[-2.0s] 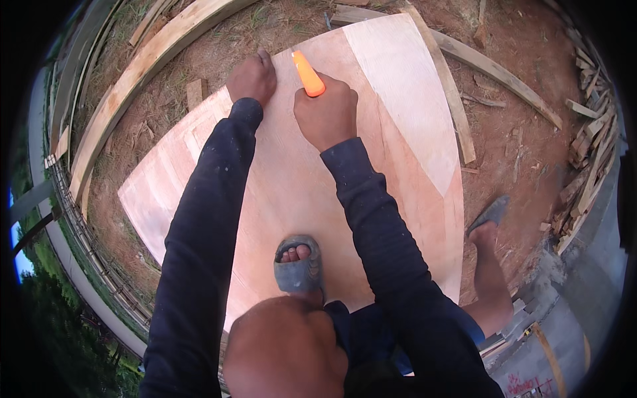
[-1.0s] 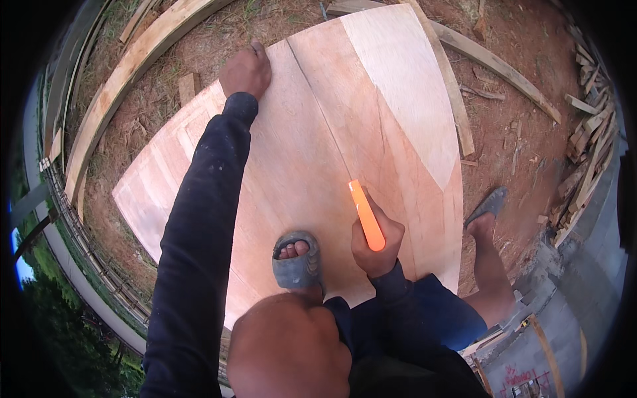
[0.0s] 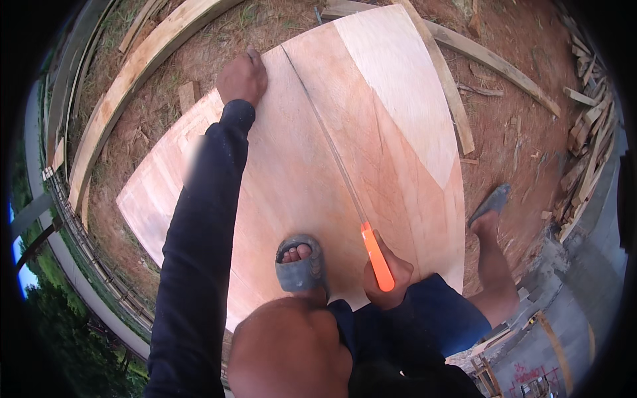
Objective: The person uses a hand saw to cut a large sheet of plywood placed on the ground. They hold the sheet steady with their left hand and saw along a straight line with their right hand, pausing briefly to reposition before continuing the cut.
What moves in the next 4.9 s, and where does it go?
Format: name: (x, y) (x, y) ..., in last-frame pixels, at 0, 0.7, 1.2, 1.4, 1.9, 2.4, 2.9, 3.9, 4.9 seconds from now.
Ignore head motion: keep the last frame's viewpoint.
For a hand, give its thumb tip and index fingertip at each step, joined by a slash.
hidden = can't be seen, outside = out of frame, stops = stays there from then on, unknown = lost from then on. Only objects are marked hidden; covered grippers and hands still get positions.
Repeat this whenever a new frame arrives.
hand saw with orange handle: (359, 211) (366, 223) (367, 225) (322, 117) (347, 179) (364, 223) (366, 227) (328, 124) (322, 99)
right hand: (374, 256)/(375, 228) (378, 266)/(380, 235) (380, 266)/(382, 239) (335, 153)/(335, 122) (364, 221)/(362, 189) (376, 264)/(379, 240) (373, 260)/(376, 236) (337, 165)/(342, 131) (333, 144)/(336, 111)

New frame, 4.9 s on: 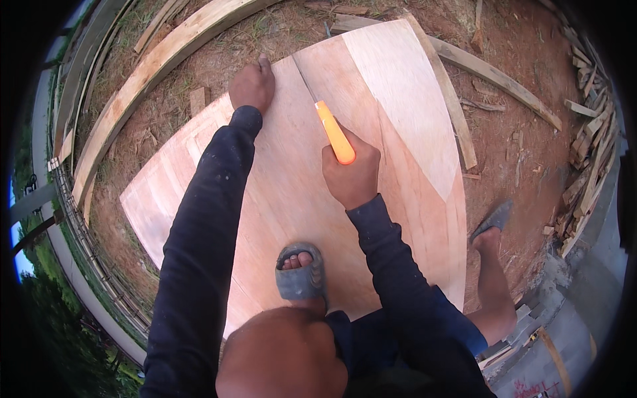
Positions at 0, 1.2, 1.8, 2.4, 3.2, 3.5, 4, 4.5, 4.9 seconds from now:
hand saw with orange handle: (322, 109) (321, 119) (311, 103) (379, 256) (327, 142) (341, 164) (317, 81) (331, 141) (368, 233)
left hand: (264, 54)/(258, 72) (267, 208)/(229, 196) (305, 155)/(292, 131) unknown
right hand: (332, 153)/(336, 121) (329, 158)/(330, 128) (312, 138)/(319, 111) (382, 298)/(389, 265) (339, 189)/(342, 162) (344, 207)/(345, 180) (320, 120)/(326, 116) (345, 187)/(347, 166) (373, 266)/(374, 240)

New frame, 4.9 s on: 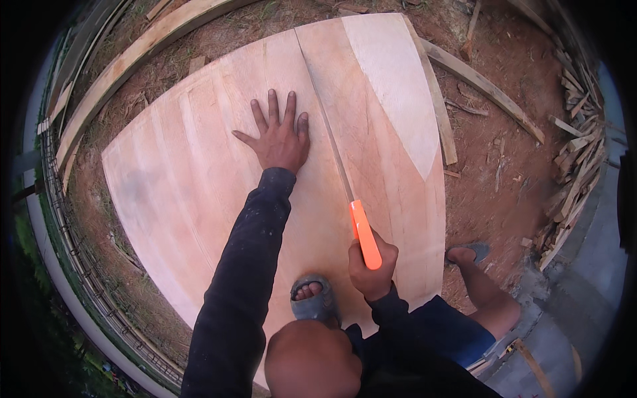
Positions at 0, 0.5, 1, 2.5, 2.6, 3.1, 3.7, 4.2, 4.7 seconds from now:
hand saw with orange handle: (352, 197) (329, 108) (325, 61) (358, 222) (361, 224) (358, 208) (357, 202) (335, 113) (331, 73)
right hand: (355, 234)/(358, 205) (338, 151)/(343, 145) (321, 100)/(324, 99) (359, 255)/(366, 221) (362, 255)/(368, 221) (360, 244)/(366, 210) (359, 239)/(364, 206) (337, 157)/(341, 142) (332, 113)/(338, 122)

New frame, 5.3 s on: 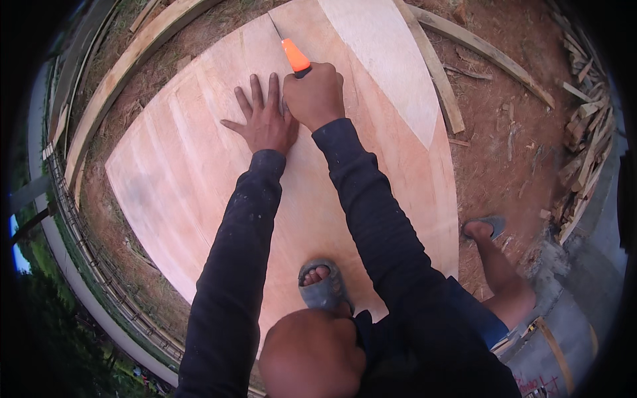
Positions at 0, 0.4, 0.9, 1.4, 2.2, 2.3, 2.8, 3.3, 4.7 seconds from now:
hand saw with orange handle: (291, 48) (344, 194) (346, 200) (298, 90) (351, 220) (340, 188) (351, 222) (334, 166) (361, 235)
right hand: (293, 90)/(299, 91) (352, 228)/(352, 192) (352, 233)/(353, 199) (311, 136)/(316, 126) (357, 251)/(357, 219) (346, 218)/(345, 186) (359, 249)/(354, 229) (342, 203)/(341, 175) (367, 260)/(364, 242)

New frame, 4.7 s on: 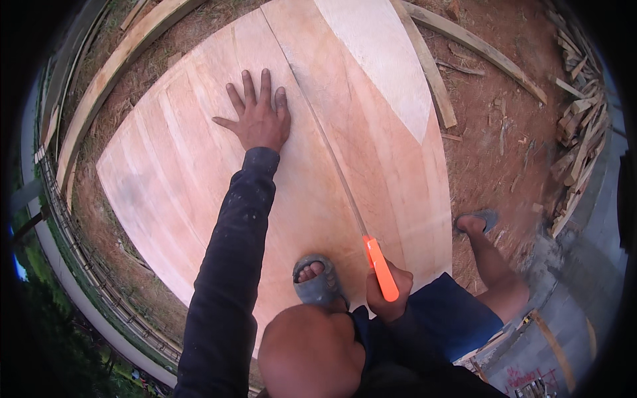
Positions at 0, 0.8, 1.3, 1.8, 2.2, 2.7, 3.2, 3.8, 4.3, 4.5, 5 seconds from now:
hand saw with orange handle: (363, 229) (308, 80) (352, 197) (360, 232) (305, 66) (305, 71) (362, 228) (373, 243) (359, 220) (357, 202) (368, 249)
right hand: (369, 255)/(367, 237) (321, 126)/(328, 133) (361, 230)/(357, 211) (368, 257)/(365, 236) (316, 108)/(326, 117) (316, 115)/(323, 124) (371, 259)/(367, 241) (381, 275)/(377, 261) (365, 250)/(362, 232) (365, 238)/(363, 227) (378, 282)/(375, 261)

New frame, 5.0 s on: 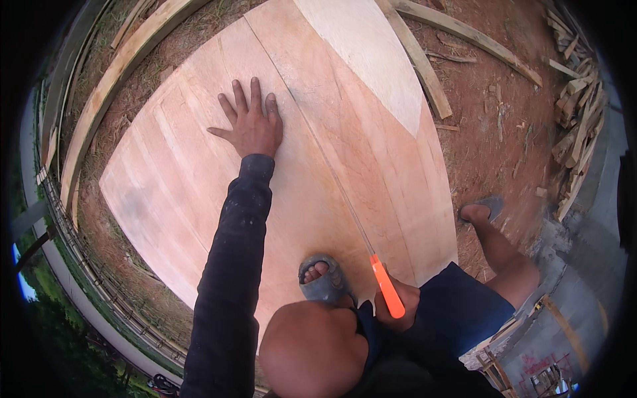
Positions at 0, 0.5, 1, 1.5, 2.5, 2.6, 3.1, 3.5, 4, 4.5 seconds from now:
hand saw with orange handle: (368, 246) (328, 145) (295, 76) (306, 113) (376, 250) (371, 237) (365, 232) (299, 71) (298, 79) (350, 184)
right hand: (380, 278)/(375, 257) (340, 187)/(341, 184) (307, 115)/(318, 124) (327, 161)/(325, 153) (380, 267)/(374, 251) (380, 265)/(374, 250) (373, 260)/(369, 250) (306, 101)/(315, 110) (307, 114)/(314, 120) (365, 226)/(361, 214)

